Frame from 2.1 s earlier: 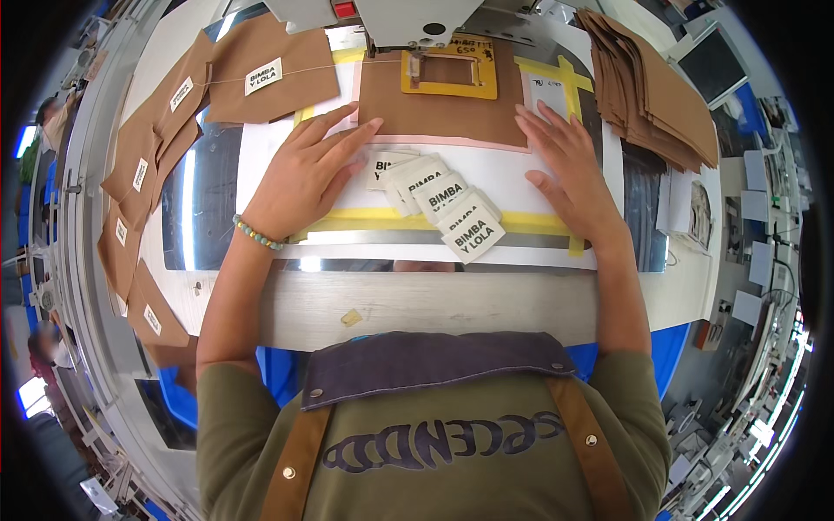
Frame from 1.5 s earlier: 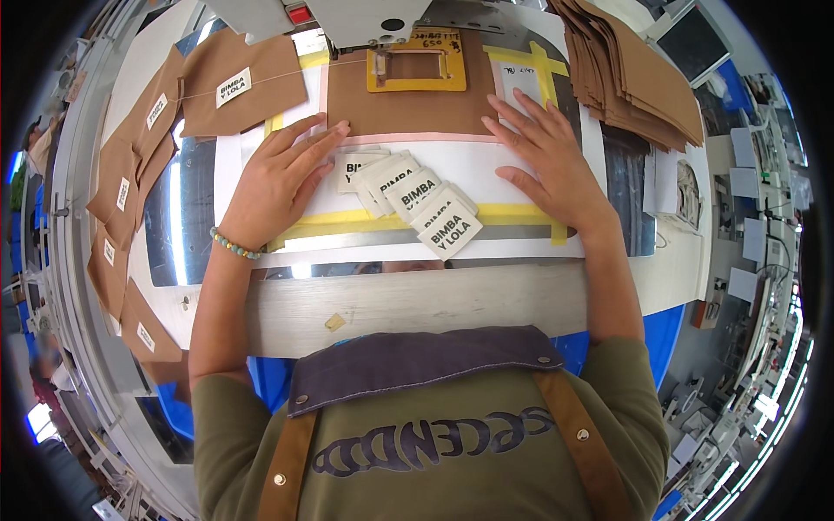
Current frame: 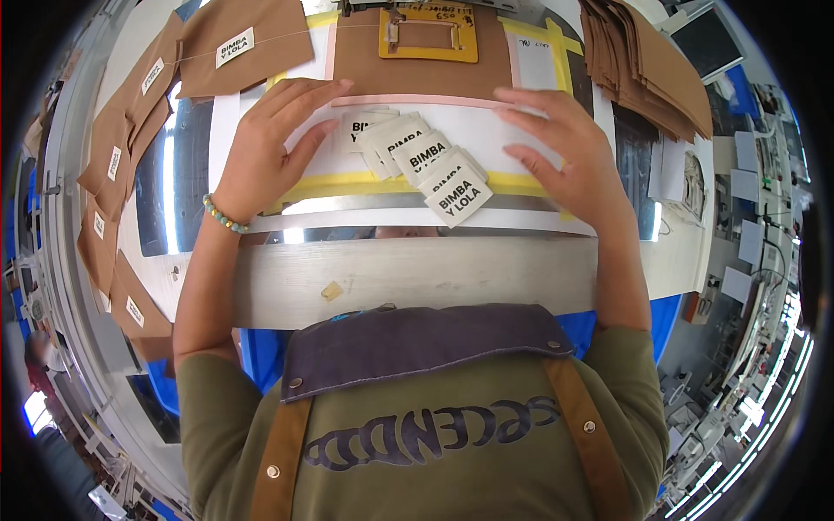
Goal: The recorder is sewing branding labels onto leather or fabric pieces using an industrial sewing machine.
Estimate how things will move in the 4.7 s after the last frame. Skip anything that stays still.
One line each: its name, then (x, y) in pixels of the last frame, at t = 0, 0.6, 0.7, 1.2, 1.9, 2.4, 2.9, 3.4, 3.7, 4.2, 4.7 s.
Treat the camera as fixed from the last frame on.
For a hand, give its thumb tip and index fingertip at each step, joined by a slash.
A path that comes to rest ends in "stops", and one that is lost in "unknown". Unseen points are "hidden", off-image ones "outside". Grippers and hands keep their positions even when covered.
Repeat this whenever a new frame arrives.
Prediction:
brown fabric piece: (420, 59) (420, 59) (420, 59) (420, 59) (420, 59) (416, 57) (417, 55) (421, 38) (429, 35) (427, 35) (387, 50)
white BIMBA Y LOLA label: hidden (406, 157) (420, 129) (429, 33) (423, 37) (418, 37) (421, 36) (424, 19) (424, 18) (424, 18) (386, 33)
left hand: (325, 126)/(344, 87) (370, 162)/(395, 119) (369, 171)/(395, 123) (367, 99)/(397, 52) (382, 73)/(402, 45) (355, 69)/(374, 38) (354, 73)/(371, 40) (345, 70)/(363, 41) (359, 72)/(372, 34) (371, 76)/(385, 36) (372, 72)/(385, 49)
right hand: (511, 153)/(499, 116) (427, 156)/(431, 147) (446, 123)/(443, 113) (445, 22)/(437, 18) (474, 57)/(450, 45) (454, 56)/(415, 43) (457, 55)/(416, 44) (447, 39)/(417, 24) (480, 54)/(464, 30) (558, 35)/(548, 22) (560, 33)/(548, 22)

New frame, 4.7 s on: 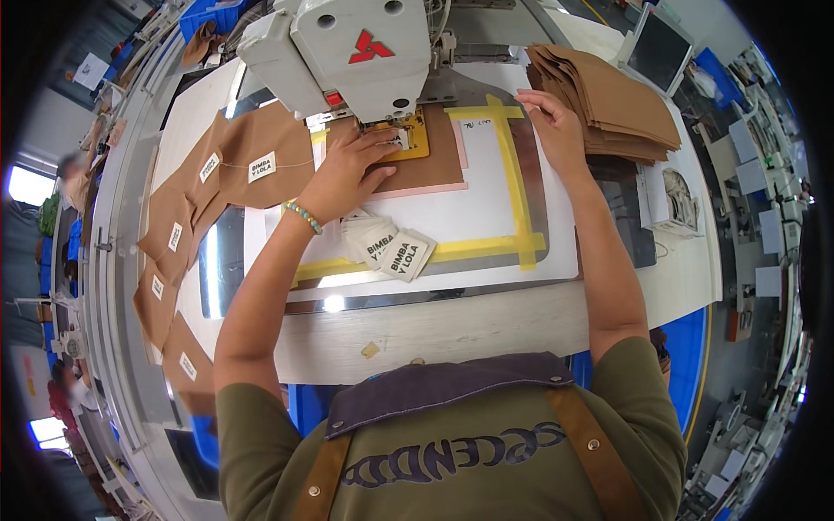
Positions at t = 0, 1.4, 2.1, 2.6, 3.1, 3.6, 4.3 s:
brown fabric piece: (396, 154) (393, 143) (422, 151) (371, 156) (290, 159) stops
brown fabric piece with sewn label: (263, 163) (263, 163) (263, 163) (278, 160) (225, 160) (219, 164) (219, 164)
white BIMBA Y LOLA label: (395, 138) (384, 129) (419, 137) (363, 156) (287, 161) stops
left hand: (389, 171)/(396, 151) (349, 171)/(344, 131) (371, 161)/(374, 155) (320, 192)/(321, 187) (222, 199)/(232, 172) (434, 276)/(446, 220) (451, 220)/(472, 174)
right hand: (527, 106)/(516, 99) (492, 133)/(483, 124) (464, 183)/(483, 170) (468, 171)/(464, 164) (601, 110)/(599, 93) (618, 110)/(614, 102) (609, 79)/(607, 66)

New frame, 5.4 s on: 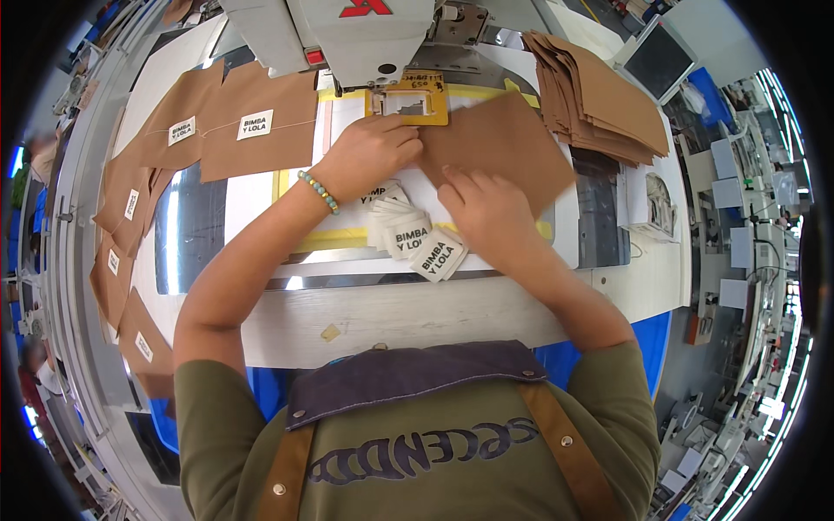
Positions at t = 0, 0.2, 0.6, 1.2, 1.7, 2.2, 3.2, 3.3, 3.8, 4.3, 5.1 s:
brown fabric piece: (498, 154) (439, 115) (405, 119) (397, 127) stops
white BIMBA Y LOLA label: hidden hidden hidden hidden hidden hidden (405, 175) (400, 177) (410, 105) (405, 110) (401, 110)
left hand: (402, 157)/(405, 152) (369, 161)/(372, 156) (328, 170)/(343, 136) (326, 187)/(329, 141) (337, 200)/(346, 148) (332, 195)/(343, 159) (395, 186)/(398, 171) (392, 186)/(395, 169) (363, 153)/(371, 120) (380, 149)/(388, 116) (354, 146)/(362, 112)
right hand: (456, 207)/(454, 200) (476, 161)/(472, 152) (474, 171)/(471, 137) (478, 189)/(475, 144) unknown

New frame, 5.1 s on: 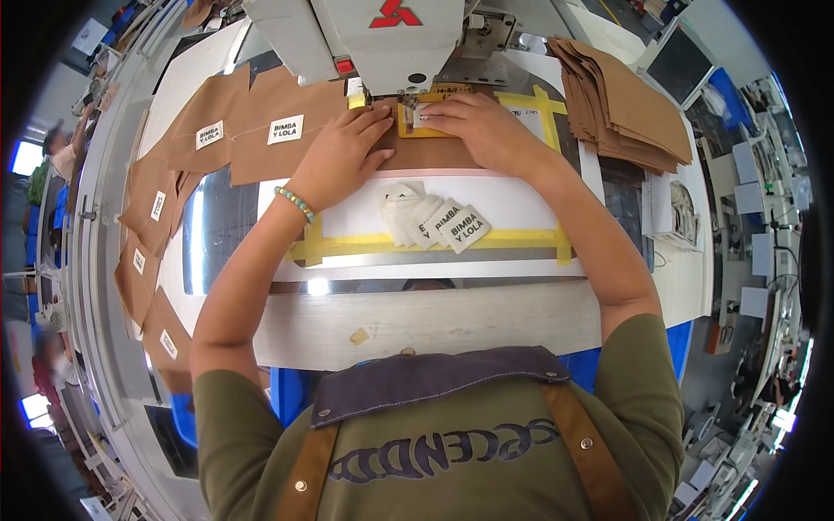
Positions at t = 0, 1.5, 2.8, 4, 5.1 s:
brown fabric piece: (287, 128) (287, 128) (287, 128) (287, 128) (202, 169)
brown fabric piece: (430, 137) (446, 114) (404, 132) (398, 119) (301, 124)
white BIMBA Y LOLA label: (285, 129) (285, 129) (285, 129) (285, 129) (203, 181)
white BIMBA Y LOLA label: (429, 117) (435, 99) (402, 116) (296, 124) (296, 124)
left hand: (383, 153)/(390, 118) (397, 153)/(402, 112) (390, 151)/(404, 127) (349, 152)/(353, 110) (249, 169)/(263, 140)
right hand: (461, 130)/(427, 121) (529, 103)/(519, 86) (530, 103)/(518, 94) (463, 153)/(457, 130) (453, 199)/(449, 179)

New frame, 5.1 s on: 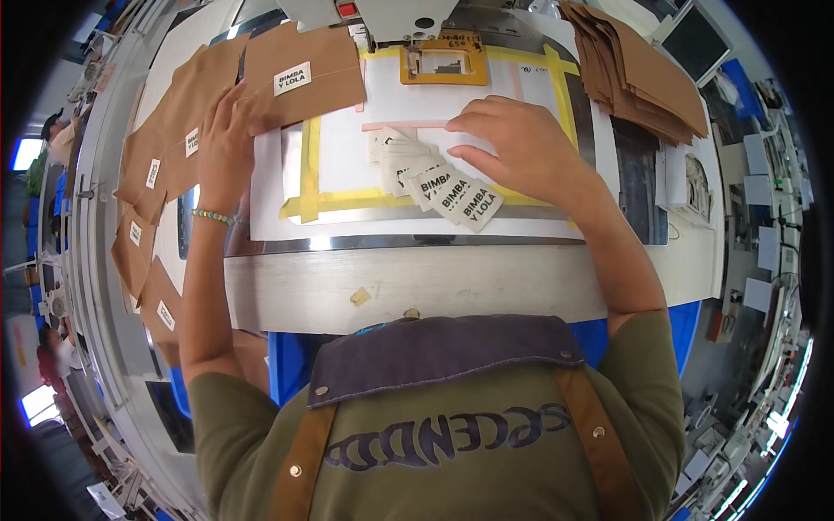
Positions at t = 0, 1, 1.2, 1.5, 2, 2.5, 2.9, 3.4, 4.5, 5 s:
brown fabric piece: hidden (657, 71) (655, 70) (656, 70) (621, 56) (504, 73) (439, 76) (433, 83) stops
left hand: (243, 128)/(257, 97) (394, 154)/(400, 95) (314, 112)/(311, 78) (333, 120)/(338, 90) (431, 143)/(457, 99) (438, 115)/(457, 98) (361, 116)/(377, 95) (373, 155)/(379, 107) (360, 157)/(375, 127) (359, 152)/(372, 127)
right hand: (460, 148)/(456, 128) (612, 88)/(619, 69) (634, 83)/(638, 74) (631, 74)/(634, 72) (563, 68)/(560, 63) (502, 133)/(492, 115) (501, 134)/(499, 95) (500, 162)/(494, 117) (515, 156)/(500, 116) (482, 205)/(470, 171)

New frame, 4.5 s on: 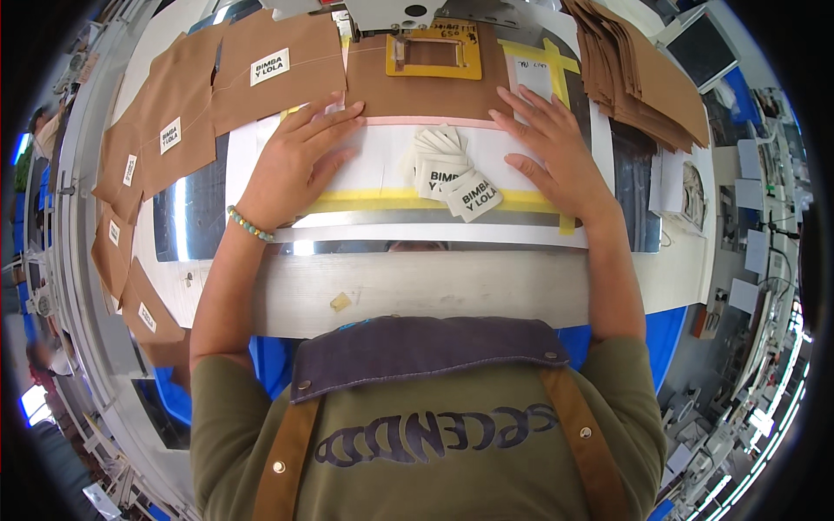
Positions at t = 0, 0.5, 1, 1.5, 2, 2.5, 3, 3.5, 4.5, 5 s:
brown fabric piece: (427, 78) (429, 80) (429, 80) (429, 80) (429, 80) (429, 80) (424, 80) (425, 77) (440, 57) (402, 71)
white BIMBA Y LOLA label: (476, 197) (471, 188) (445, 150) (440, 76) (432, 60) (431, 60) (425, 60) (424, 61) (432, 40) (395, 56)
left hand: (342, 153)/(360, 121) (342, 147)/(357, 121) (383, 157)/(402, 121) (394, 110)/(400, 97) (398, 98)/(412, 63) (397, 96)/(406, 68) (377, 98)/(387, 59) (372, 99)/(383, 61) (378, 96)/(390, 55) (377, 95)/(393, 64)
right hand: (508, 157)/(495, 113) (471, 208)/(460, 171) (457, 154)/(452, 144) (453, 72)/(449, 69) (441, 53)/(441, 49) (468, 78)/(448, 63) (457, 74)/(424, 65) (459, 77)/(423, 67) (531, 52)/(521, 31) (535, 45)/(522, 38)

